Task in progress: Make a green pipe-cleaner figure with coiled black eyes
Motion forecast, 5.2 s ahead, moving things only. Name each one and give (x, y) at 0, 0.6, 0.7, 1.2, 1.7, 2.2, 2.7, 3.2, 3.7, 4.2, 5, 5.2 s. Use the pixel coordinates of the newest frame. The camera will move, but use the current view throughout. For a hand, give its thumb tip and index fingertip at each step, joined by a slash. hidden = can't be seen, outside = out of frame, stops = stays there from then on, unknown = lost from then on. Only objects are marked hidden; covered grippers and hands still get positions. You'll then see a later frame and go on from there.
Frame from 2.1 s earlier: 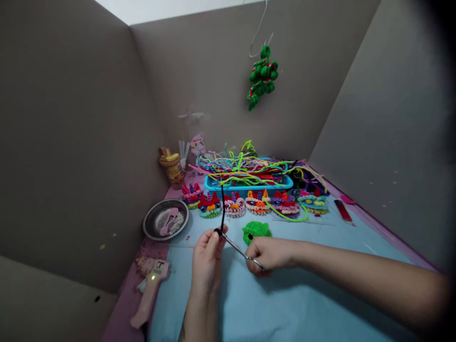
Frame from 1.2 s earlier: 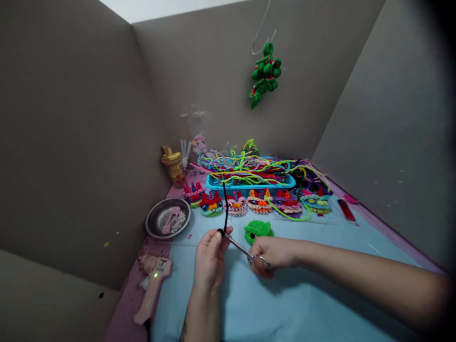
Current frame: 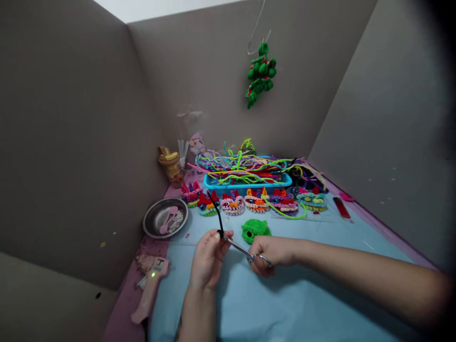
small metal scissors: (248, 253) (247, 254) (247, 255) (249, 256) (248, 257) (249, 257) (260, 229) (258, 217) (242, 259) (247, 261) (243, 257) (234, 252)
long black pipe cleaner: (217, 211) (218, 214) (218, 215) (221, 214) (220, 216) (222, 212) (215, 210) (251, 212) (231, 200) (240, 206) (238, 206) (225, 219)
small black pipe-cleaner coil: (220, 233) (221, 232) (222, 233) (222, 234) (222, 234) (222, 234) (224, 235) (231, 233) (221, 230) (227, 233) (222, 231) (213, 228)
left hand: (222, 233)/(223, 235) (222, 232)/(223, 234) (223, 233)/(224, 235) (223, 233)/(224, 235) (223, 234)/(224, 236) (223, 233)/(224, 235) (223, 235)/(223, 237) (232, 234)/(230, 240) (222, 230)/(221, 229) (226, 233)/(228, 237) (221, 232)/(221, 233) (213, 228)/(213, 230)
right hand: (253, 271)/(266, 275) (257, 273)/(266, 276) (257, 275)/(265, 278) (257, 275)/(266, 279) (255, 279)/(268, 279) (256, 271)/(263, 285) (250, 246)/(246, 245) (240, 220)/(241, 226) (249, 284)/(245, 300) (254, 285)/(259, 304) (239, 273)/(264, 289) (227, 268)/(252, 283)

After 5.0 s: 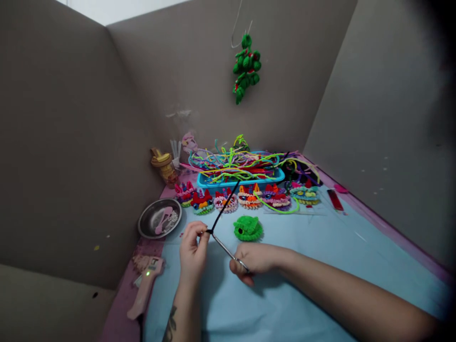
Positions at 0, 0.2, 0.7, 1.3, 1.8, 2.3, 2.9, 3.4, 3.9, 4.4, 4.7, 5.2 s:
small metal scissors: (230, 255) (221, 251) (214, 251) stops
long black pipe cleaner: (225, 205) (213, 218) (212, 221) (216, 223) (215, 226) (215, 228) (213, 224) stops
small black pipe-cleaner coil: (209, 231) (202, 228) (195, 226) stops
left hand: (209, 231)/(209, 233) (201, 228)/(201, 230) (195, 227)/(195, 228) stops
right hand: (225, 270)/(250, 285) (214, 266)/(239, 280) (211, 269)/(225, 278) (214, 269)/(228, 276) (208, 266)/(232, 275) (209, 272)/(229, 278) (215, 251)/(227, 282) (208, 253)/(229, 279) (214, 277)/(231, 278) (204, 264)/(226, 284) (216, 254)/(228, 285) (215, 251)/(231, 283)

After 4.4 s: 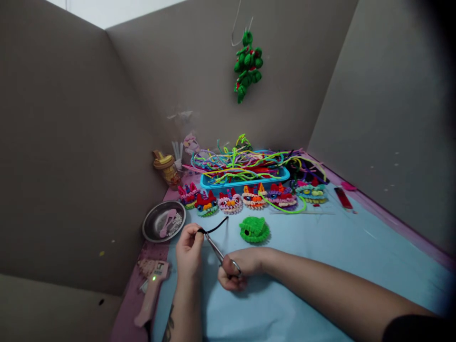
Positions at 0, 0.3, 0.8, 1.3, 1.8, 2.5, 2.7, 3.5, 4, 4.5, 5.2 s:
small metal scissors: (221, 256) (220, 256) (221, 254) (220, 255) (219, 255) (223, 251) (227, 247) (228, 255) (229, 254) (229, 253) (226, 249)
long black pipe cleaner: (217, 226) (217, 226) (218, 226) (211, 223) (212, 222) (219, 213) (227, 206) (225, 212) (223, 214) (223, 215) (220, 216)
small black pipe-cleaner coil: (201, 230) (200, 230) (203, 231) (203, 231) (203, 230) (207, 231) (212, 229) (213, 226) (211, 226) (212, 226) (206, 225)
left hand: (202, 231)/(201, 233) (201, 231)/(201, 233) (204, 231)/(202, 234) (204, 231)/(203, 233) (205, 230)/(203, 231) (208, 230)/(206, 231) (211, 227)/(210, 229) (214, 224)/(213, 228) (212, 224)/(211, 227) (211, 226)/(212, 228) (206, 225)/(207, 229)
right hand: (212, 268)/(235, 289) (224, 258)/(237, 290) (223, 255)/(240, 287) (219, 279)/(239, 287) (215, 273)/(225, 297) (223, 271)/(222, 272) (226, 267)/(228, 268) (236, 280)/(229, 274) (234, 276)/(235, 282) (234, 276)/(235, 282) (225, 265)/(236, 273)

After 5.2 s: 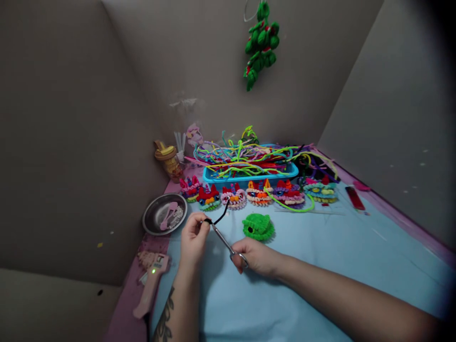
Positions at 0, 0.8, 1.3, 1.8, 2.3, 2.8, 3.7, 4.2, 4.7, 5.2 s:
small metal scissors: (229, 247) (280, 231) (355, 236) (357, 233) stops
long black pipe cleaner: (224, 213) (232, 226) (226, 222) stops
small black pipe-cleaner coil: (208, 220) (205, 217) (203, 215) (229, 213) (263, 210) (272, 219) (274, 227) (275, 231) (276, 234) (272, 222)
left hand: (208, 221)/(209, 224) (228, 230)/(230, 234) (202, 218)/(203, 219) (212, 222)/(213, 226) (267, 209)/(260, 215) (273, 220)/(271, 225) (269, 222)/(269, 232) (272, 227)/(271, 235) (274, 230)/(272, 238) (268, 220)/(266, 229)
right hand: (228, 263)/(238, 272) (277, 247)/(273, 251) (376, 236)/(368, 240) (333, 217)/(326, 210) (275, 214)/(271, 214) (273, 220)/(279, 226) (275, 225)/(276, 226) (274, 228)/(277, 231) (273, 233)/(275, 229) (278, 220)/(273, 217)

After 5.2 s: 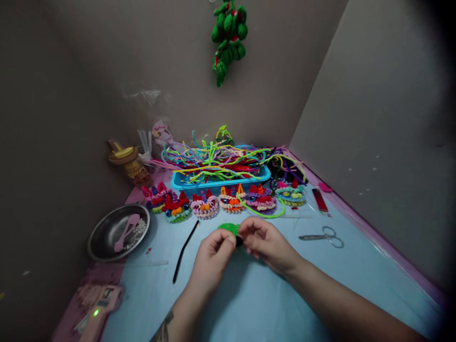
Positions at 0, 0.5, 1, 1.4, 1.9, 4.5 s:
small black pipe-cleaner coil: (239, 241) (240, 241) (242, 236) (239, 241) (251, 218) hidden
lime-green pipe cleaner: (265, 216) (265, 216) (265, 216) (265, 216) (265, 216) (273, 222)
left hand: (235, 239)/(233, 250) (237, 237)/(237, 249) (237, 236)/(238, 242) (236, 240)/(235, 251) (203, 221)/(206, 220) outside/(290, 341)
right hand: (244, 240)/(241, 233) (240, 237)/(245, 243) (244, 233)/(250, 240) (239, 239)/(244, 245) (256, 216)/(255, 221) (252, 246)/(251, 251)

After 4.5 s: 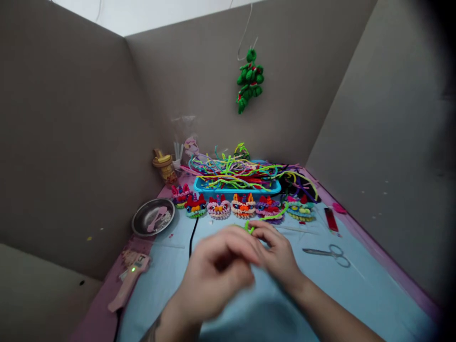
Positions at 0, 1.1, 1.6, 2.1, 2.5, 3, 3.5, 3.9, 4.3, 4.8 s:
small black pipe-cleaner coil: hidden (246, 220) (238, 184) (240, 188) (239, 190) (236, 187) (240, 191) stops
lime-green pipe cleaner: (269, 219) (226, 187) (234, 177) (237, 181) (236, 182) (234, 180) (238, 183) stops
left hand: (253, 260)/(257, 265) (221, 194)/(226, 195) (232, 186)/(235, 188) (236, 189)/(236, 197) (234, 190)/(234, 197) (232, 184)/(232, 193) (236, 189)/(235, 197) stops
right hand: (253, 237)/(251, 241) (251, 216)/(251, 223) (243, 183)/(244, 190) (240, 185)/(245, 192) (245, 186)/(240, 182) (244, 188)/(235, 186) (244, 183)/(246, 190) (240, 183)/(246, 193) (243, 187)/(245, 195) (245, 184)/(242, 184)

